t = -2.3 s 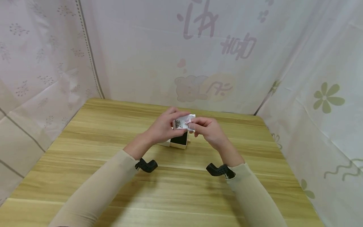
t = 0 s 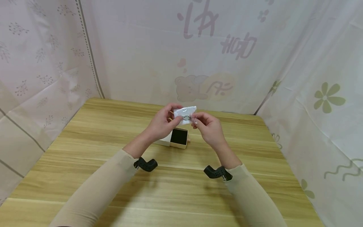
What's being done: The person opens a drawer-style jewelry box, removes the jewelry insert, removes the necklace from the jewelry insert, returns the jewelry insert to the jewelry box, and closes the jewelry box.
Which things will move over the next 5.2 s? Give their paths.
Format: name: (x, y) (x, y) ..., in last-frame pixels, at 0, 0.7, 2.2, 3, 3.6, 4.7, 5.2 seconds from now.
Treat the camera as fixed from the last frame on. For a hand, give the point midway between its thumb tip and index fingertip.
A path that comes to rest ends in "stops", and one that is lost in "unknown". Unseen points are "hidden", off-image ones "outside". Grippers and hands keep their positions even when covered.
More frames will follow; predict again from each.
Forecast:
silver necklace: (187, 118) (188, 120) (198, 120) (207, 112) (227, 99) (231, 76) (233, 77)
left hand: (189, 113) (186, 114) (186, 116) (183, 114) (182, 116) stops
right hand: (198, 119) (199, 117) (209, 111) (217, 102) (237, 88) (239, 62) (237, 64)

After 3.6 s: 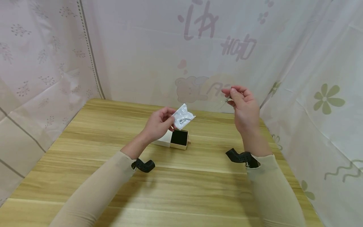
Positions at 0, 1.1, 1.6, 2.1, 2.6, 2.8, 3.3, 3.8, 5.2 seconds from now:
silver necklace: (227, 100) (231, 77) (233, 78) (230, 84) (233, 92) (233, 95) (239, 104) (235, 115) (221, 134)
right hand: (237, 89) (239, 63) (237, 66) (235, 77) (239, 84) (240, 88) (244, 98) (243, 107) (228, 128)

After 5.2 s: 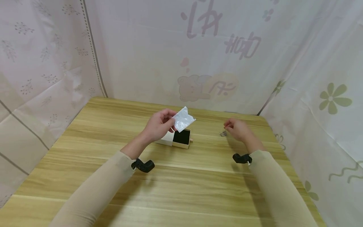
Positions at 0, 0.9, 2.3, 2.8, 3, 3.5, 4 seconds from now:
right hand: (231, 127) (230, 126) (198, 116) (196, 120) stops

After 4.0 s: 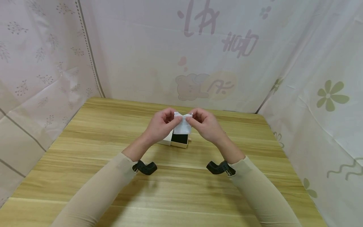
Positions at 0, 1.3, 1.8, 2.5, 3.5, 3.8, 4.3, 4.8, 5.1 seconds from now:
small white plastic pouch (jewelry insert): (183, 124) (181, 123) (182, 124) (181, 127) (187, 115) (189, 117) (186, 126) (183, 130) (182, 131)
left hand: (187, 119) (185, 116) (185, 117) (188, 119) (176, 110) (173, 111) (173, 111) (171, 113) (173, 120)
right hand: (193, 119) (193, 118) (195, 119) (191, 120) (200, 117) (202, 118) (198, 126) (194, 130) (193, 131)

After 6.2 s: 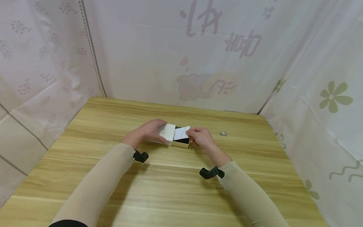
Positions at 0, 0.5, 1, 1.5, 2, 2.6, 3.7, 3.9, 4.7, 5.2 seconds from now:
right hand: (192, 133) (190, 133) (190, 135) (192, 134) (191, 137) (200, 131) (197, 139) (197, 139) (192, 138) (192, 138)

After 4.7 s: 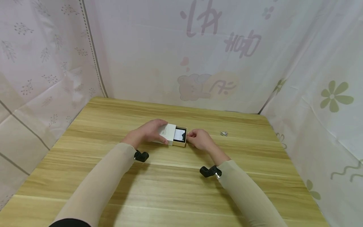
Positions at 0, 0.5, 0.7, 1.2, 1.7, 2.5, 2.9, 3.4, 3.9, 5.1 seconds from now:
right hand: (193, 138) (192, 138) (192, 138) (191, 138) (189, 137) (185, 137) (183, 137) stops

